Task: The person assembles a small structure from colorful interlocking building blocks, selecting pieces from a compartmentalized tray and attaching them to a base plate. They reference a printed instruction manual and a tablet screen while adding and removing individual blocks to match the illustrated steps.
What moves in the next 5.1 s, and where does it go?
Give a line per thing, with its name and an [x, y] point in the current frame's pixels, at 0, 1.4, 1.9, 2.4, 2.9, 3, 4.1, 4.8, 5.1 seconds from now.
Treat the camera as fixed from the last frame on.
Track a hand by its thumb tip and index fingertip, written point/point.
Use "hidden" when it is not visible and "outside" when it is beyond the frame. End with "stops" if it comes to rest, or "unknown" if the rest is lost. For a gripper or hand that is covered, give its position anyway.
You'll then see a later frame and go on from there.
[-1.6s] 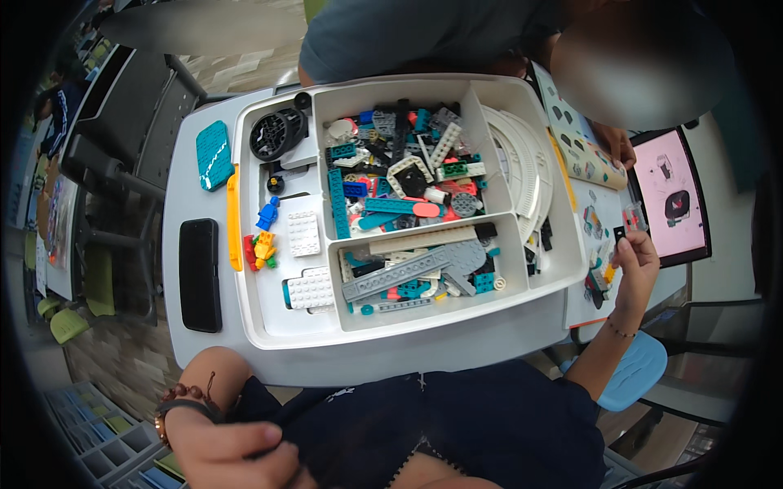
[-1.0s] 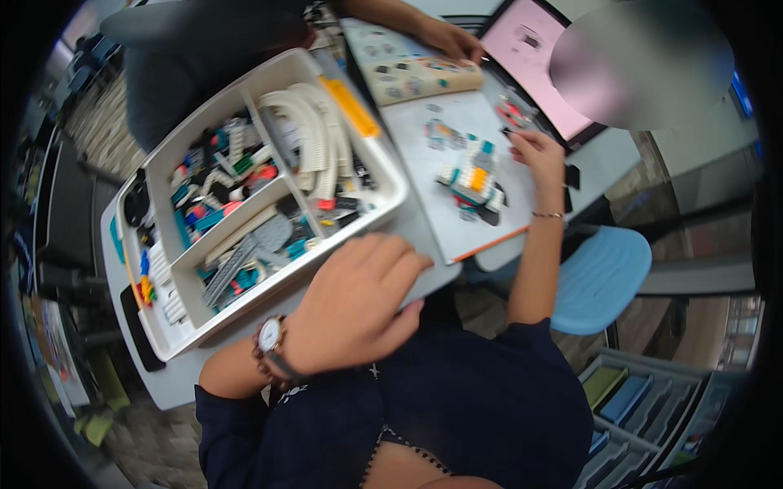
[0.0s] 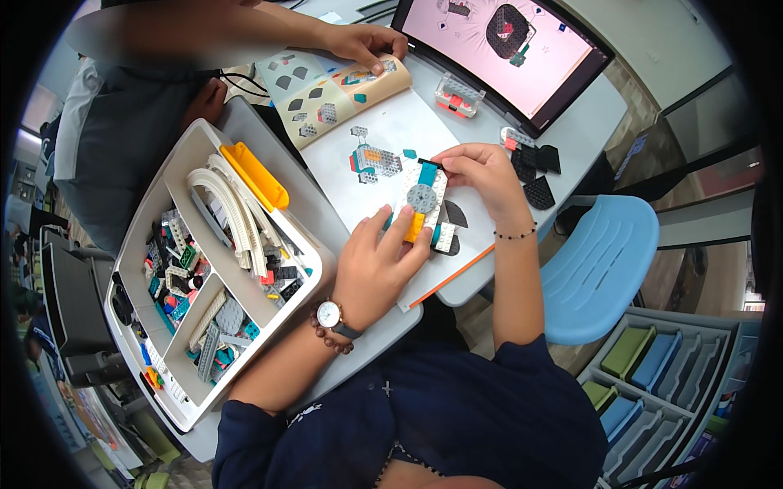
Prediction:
white, teal and yellow block model: [422, 208] [414, 242] [414, 242] [417, 234] [427, 208] [428, 208] [431, 220] stops
flat black plate with holes: [429, 163] [433, 189] [434, 190] [434, 184] [493, 66] [481, 48] [482, 76] stops
left hand: [403, 251]/[428, 231] [403, 271]/[408, 268] [408, 269]/[406, 275] [405, 272]/[414, 266] [412, 254]/[431, 236] [412, 254]/[432, 237] [413, 264]/[433, 249] stops
right hand: [445, 159]/[432, 159] [450, 197]/[443, 187] [452, 199]/[443, 189] [451, 190]/[441, 180] [513, 73]/[495, 63] [500, 56]/[485, 47] [498, 82]/[485, 76] stops

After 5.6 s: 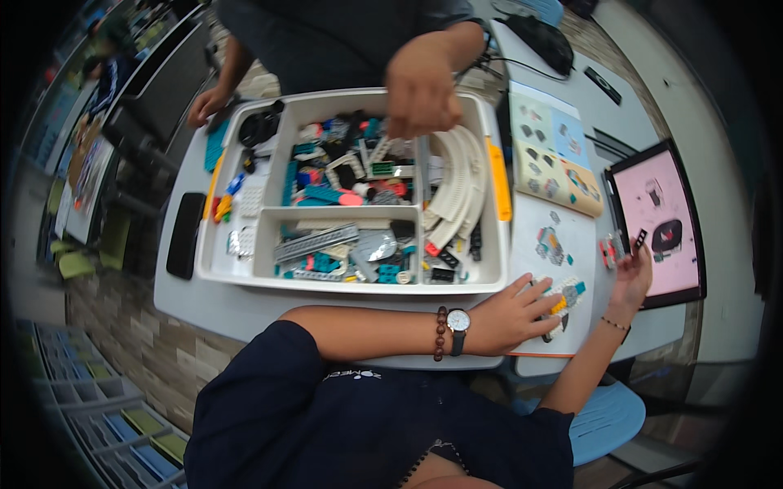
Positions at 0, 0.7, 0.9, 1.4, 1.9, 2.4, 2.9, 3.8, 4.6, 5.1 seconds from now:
flat black plate with holes: [640, 240] [457, 252] [445, 232] [389, 175] hidden hidden hidden hidden hidden hidden
left hand: [524, 332]/[554, 318] [240, 333]/[247, 321] [205, 301]/[205, 284] [199, 278]/[200, 260] [166, 223]/[170, 208] [172, 250]/[183, 240] [170, 259]/[177, 249] [186, 231]/[193, 224] [189, 225]/[196, 219] [181, 235]/[189, 228]
right hand: [644, 251]/[641, 239] [474, 264]/[470, 251] [457, 240]/[458, 232] [413, 190]/[406, 179] [463, 461]/[468, 463] outside [553, 481]/outside [571, 458]/[600, 482] [572, 445]/[597, 459] [581, 439]/[602, 446]

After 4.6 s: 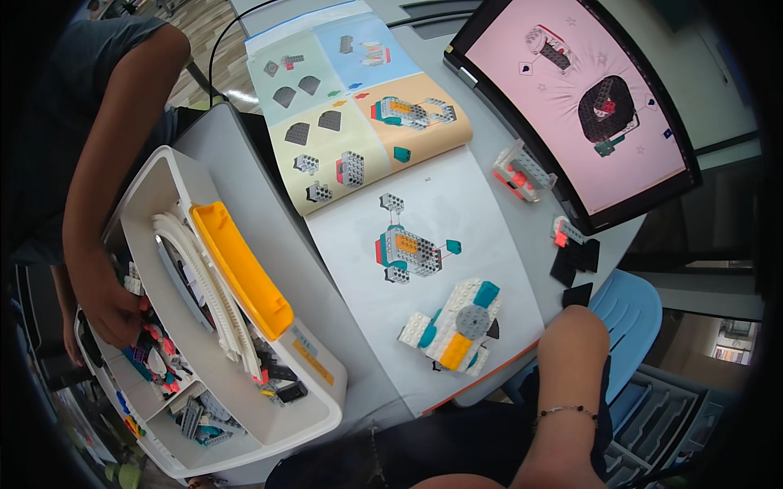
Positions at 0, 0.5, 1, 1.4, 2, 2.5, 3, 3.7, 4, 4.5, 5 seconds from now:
left hand: [143, 416]/[142, 404] [146, 427]/[145, 414] [152, 440]/[150, 427] [156, 434]/[153, 420] [170, 429]/[161, 422] [169, 429]/[165, 426] [169, 428]/[164, 423] [170, 428]/[164, 424] [160, 434]/[155, 428] [109, 411]/[100, 398] [157, 366]/[151, 353]

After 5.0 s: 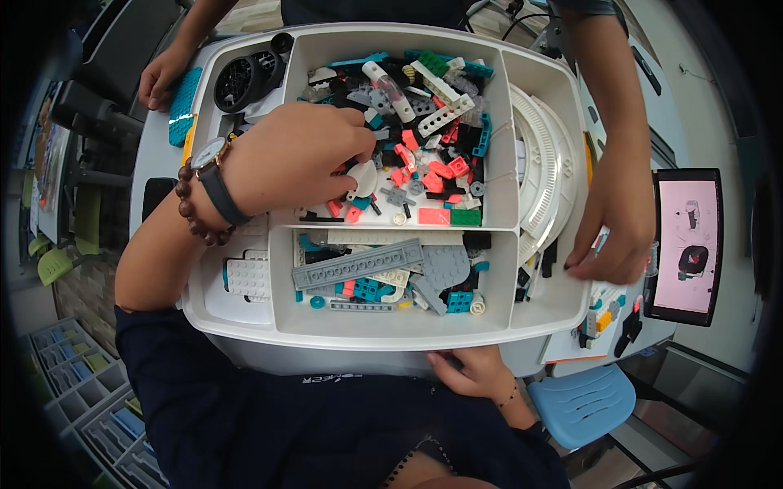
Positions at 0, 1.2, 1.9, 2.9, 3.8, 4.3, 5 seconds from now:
white heart-shaped plate: [363, 178] [324, 133] [318, 206] stops
tiny black block: hidden hidden hidden hidden [353, 92] [357, 66] hidden
left hand: [344, 176]/[352, 158] [292, 137]/[300, 120] [312, 161]/[335, 136] [380, 166]/[386, 160] [334, 119]/[316, 76] [340, 93]/[334, 26] [294, 178]/[292, 164]

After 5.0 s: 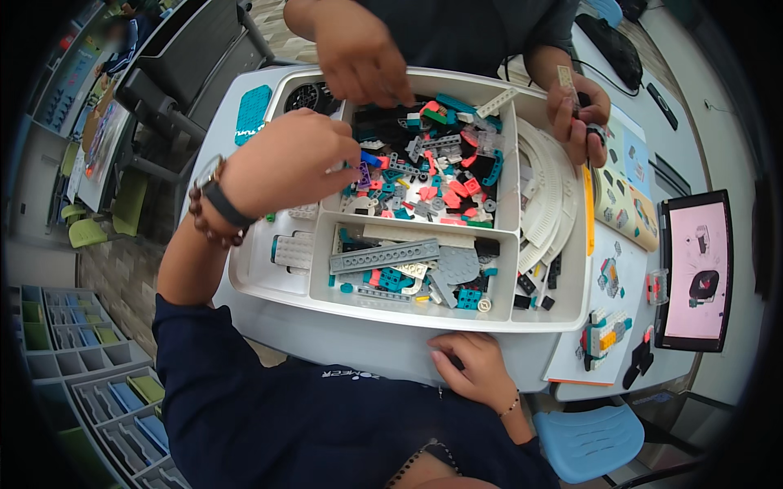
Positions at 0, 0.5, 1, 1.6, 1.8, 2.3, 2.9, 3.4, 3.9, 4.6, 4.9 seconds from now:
long gray toothed beam: [384, 256] [384, 256] [398, 252] [366, 196] [295, 183] [385, 282] [395, 285] [387, 278] stops
left hand: [343, 177]/[343, 167] [332, 313]/[339, 294] [380, 322]/[381, 271] [333, 262]/[344, 250] [287, 229]/[283, 231] [331, 301]/[351, 288] [338, 302]/[377, 296] [335, 296]/[372, 291] [327, 297]/[367, 290] [329, 297]/[370, 291] [328, 291]/[368, 286]
right hand: [437, 355]/[436, 346] [440, 366]/[437, 357] outside/[349, 486] [397, 478]/[317, 463] [389, 476]/[321, 461] [395, 455]/[345, 441] outside outside outside outside outside/[423, 478]

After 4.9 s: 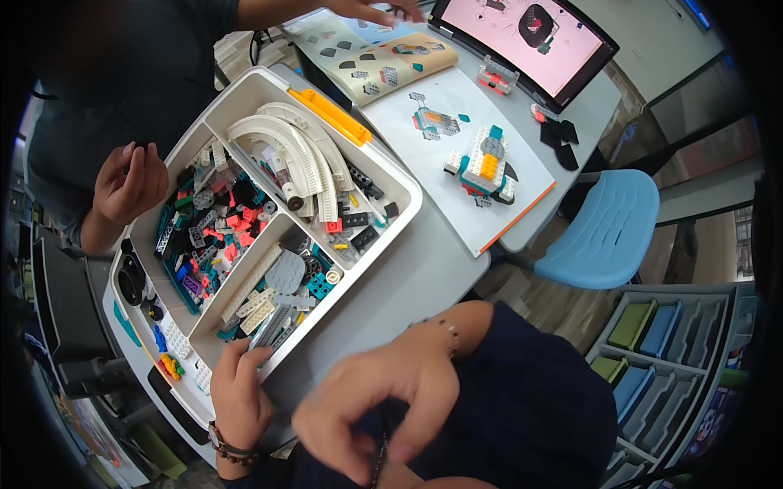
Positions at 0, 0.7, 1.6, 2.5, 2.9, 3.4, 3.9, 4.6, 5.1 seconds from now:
white, teal and yellow block model: [485, 167] [480, 162] [544, 162] [450, 119] [417, 128] [429, 135] [413, 159] [428, 207] [428, 230]
small black square piece: hidden hidden [163, 171] [163, 171] [163, 171] [165, 173] [208, 161] [293, 195] [372, 227]
left hand: [251, 380]/[262, 352] [254, 377]/[266, 352] [251, 369]/[261, 347] [261, 369]/[265, 348] [174, 262]/[137, 224] [158, 182]/[150, 179] [188, 184]/[193, 162] [374, 235]/[370, 196] [383, 262]/[379, 197]
right hand: [409, 468]/[356, 475] [460, 185]/[492, 139] [537, 219]/[556, 130] [481, 154]/[445, 75] [443, 166]/[409, 88] [455, 170]/[420, 88] [439, 193]/[407, 119] [441, 221]/[408, 175] [458, 232]/[410, 208]

